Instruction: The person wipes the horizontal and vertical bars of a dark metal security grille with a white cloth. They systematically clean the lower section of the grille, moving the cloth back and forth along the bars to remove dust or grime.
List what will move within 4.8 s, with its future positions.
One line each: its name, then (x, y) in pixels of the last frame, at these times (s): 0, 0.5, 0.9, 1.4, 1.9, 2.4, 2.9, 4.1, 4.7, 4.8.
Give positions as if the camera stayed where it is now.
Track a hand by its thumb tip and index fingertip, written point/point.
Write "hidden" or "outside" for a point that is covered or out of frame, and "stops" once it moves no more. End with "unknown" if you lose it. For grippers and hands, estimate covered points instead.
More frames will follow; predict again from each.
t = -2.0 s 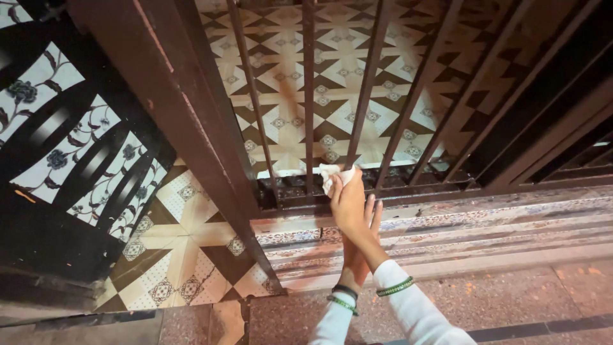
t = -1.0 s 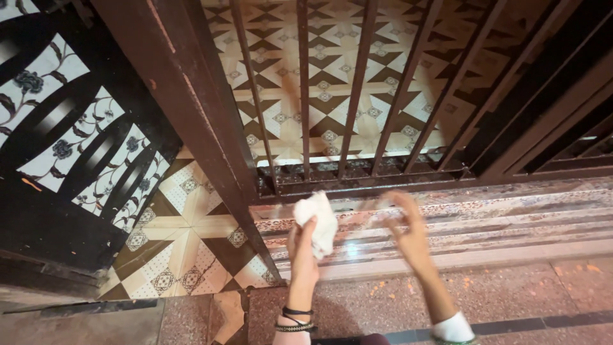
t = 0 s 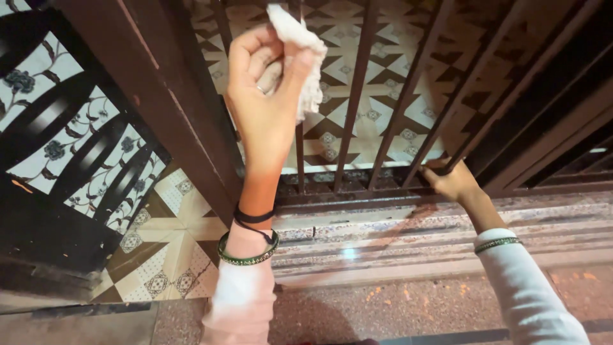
white cloth: (301, 56) (301, 62) (302, 125) (303, 171) (279, 201) (290, 185) (293, 195) (323, 185) (323, 189) (327, 195)
left hand: (297, 48)/(281, 34) (310, 71)/(295, 62) (311, 134)/(294, 130) (310, 177)/(299, 171) (282, 212)/(278, 198) (296, 196)/(287, 179) (284, 211)/(287, 178) (317, 212)/(320, 181) (317, 215)/(320, 183) (322, 223)/(323, 192)
right hand: (423, 170)/(425, 171) (430, 169)/(430, 167) (432, 166)/(435, 169) stops

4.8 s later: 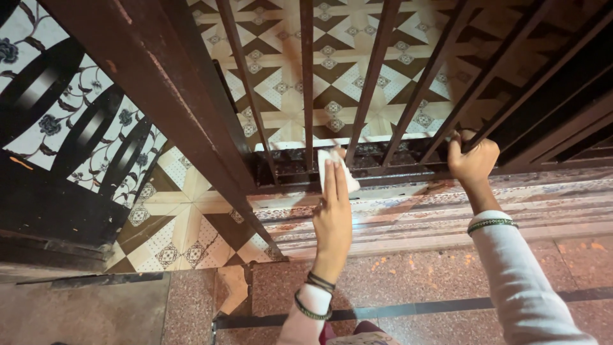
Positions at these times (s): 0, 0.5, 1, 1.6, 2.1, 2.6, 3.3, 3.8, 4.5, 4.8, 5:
white cloth: (337, 170) (375, 160) (373, 160) (423, 166) (410, 154) (428, 167) (422, 149) (422, 152) (414, 161) (408, 181) (415, 177)
left hand: (332, 199)/(334, 166) (366, 187)/(368, 153) (367, 185)/(368, 151) (414, 188)/(413, 160) (402, 170)/(398, 145) (426, 194)/(418, 164) (438, 173)/(434, 151) (435, 181)/(431, 160) (412, 187)/(416, 160) (409, 194)/(410, 176) (422, 193)/(415, 171)
right hand: (454, 134)/(457, 143) (458, 135)/(459, 140) (458, 135)/(458, 140) (456, 136)/(458, 142) (456, 138)/(456, 140) (455, 135)/(457, 143) (444, 139)/(455, 121) (445, 139)/(448, 120) (423, 191)/(441, 163) (437, 204)/(450, 182) (436, 196)/(456, 171)

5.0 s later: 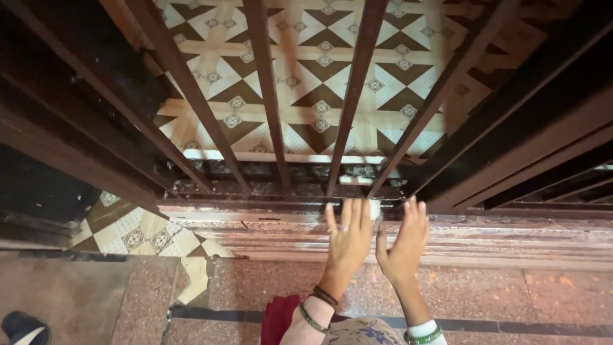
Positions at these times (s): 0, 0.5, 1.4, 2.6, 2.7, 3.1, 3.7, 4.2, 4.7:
white cloth: (364, 205) (346, 199) (218, 207) (394, 185) (397, 184) (343, 202) (235, 210) (226, 206) (147, 231)
left hand: (370, 223)/(365, 199) (373, 221)/(346, 195) (259, 214)/(208, 188) (422, 261)/(413, 210) (423, 258)/(411, 211) (372, 240)/(347, 203) (268, 220)/(232, 197) (253, 220)/(224, 193) (171, 238)/(147, 240)
right hand: (384, 230)/(408, 207) (379, 228)/(404, 207) (391, 227)/(415, 211) (385, 218)/(416, 217) (385, 218)/(416, 217) (394, 221)/(416, 217) (398, 222)/(421, 218) (395, 225)/(426, 216) (388, 234)/(432, 217)

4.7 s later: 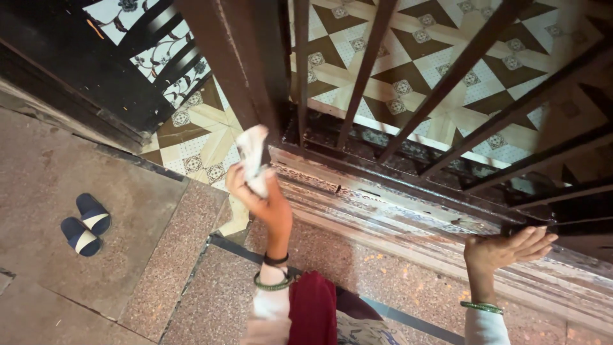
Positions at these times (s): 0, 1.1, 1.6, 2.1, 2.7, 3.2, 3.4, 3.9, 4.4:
white cloth: (253, 158) (298, 146) (290, 149) (350, 151) (439, 181) (500, 183) (495, 183) (500, 179) (502, 181)
left hand: (271, 171)/(251, 167) (325, 161)/(285, 123) (305, 171)/(292, 148) (383, 180)/(354, 157) (462, 240)/(446, 191) (503, 262)/(507, 211) (496, 263)/(507, 210) (503, 248)/(500, 216) (510, 234)/(495, 223)
right hand: (471, 233)/(534, 228) (485, 227)/(530, 228) (485, 230)/(528, 222) (477, 233)/(524, 228) (471, 228)/(492, 223) (465, 226)/(493, 223) (463, 226)/(492, 223) (461, 225)/(492, 222) (458, 223)/(492, 219)

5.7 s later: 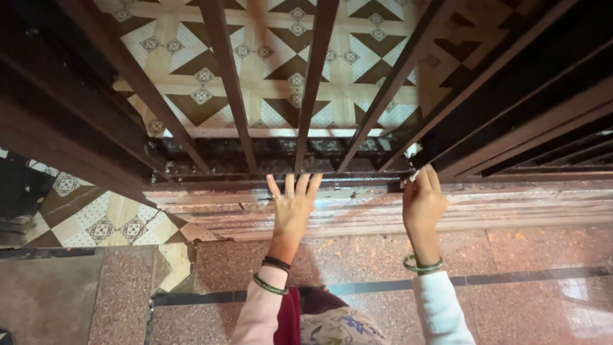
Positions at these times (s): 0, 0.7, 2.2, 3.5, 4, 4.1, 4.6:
white cloth: (413, 163) (414, 157) (385, 154) (345, 167) (349, 191) (335, 200) (309, 165)
left hand: (309, 202)/(318, 170) (315, 202)/(319, 171) (315, 199)/(323, 170) (313, 200)/(321, 170) (312, 201)/(322, 170) (313, 199)/(322, 170) (322, 197)/(316, 175)
right hand: (417, 177)/(416, 162) (417, 176)/(418, 150) (399, 160)/(397, 152) (340, 185)/(360, 148) (359, 206)/(351, 183) (347, 214)/(343, 194) (313, 179)/(316, 143)

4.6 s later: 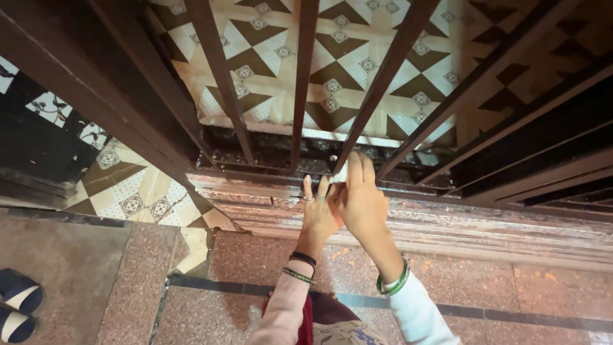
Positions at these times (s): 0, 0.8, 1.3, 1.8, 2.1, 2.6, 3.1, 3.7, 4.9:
white cloth: (343, 171) (351, 176) (601, 86) (450, 107) (402, 147) (417, 179) (600, 50) (417, 163) (324, 136)
left hand: (349, 205)/(346, 183) (346, 206)/(348, 186) (338, 207)/(354, 178) (342, 209)/(357, 178) (341, 209)/(355, 177) (343, 208)/(355, 177) (340, 207)/(351, 178) (341, 210)/(347, 178) (334, 166)/(296, 168)
right hand: (345, 185)/(352, 150) (355, 204)/(350, 168) (544, 108)/(597, 84) (439, 117)/(449, 100) (397, 152)/(406, 138) (410, 182)/(419, 167) (571, 59)/outside (411, 169)/(426, 156) (594, 165)/outside

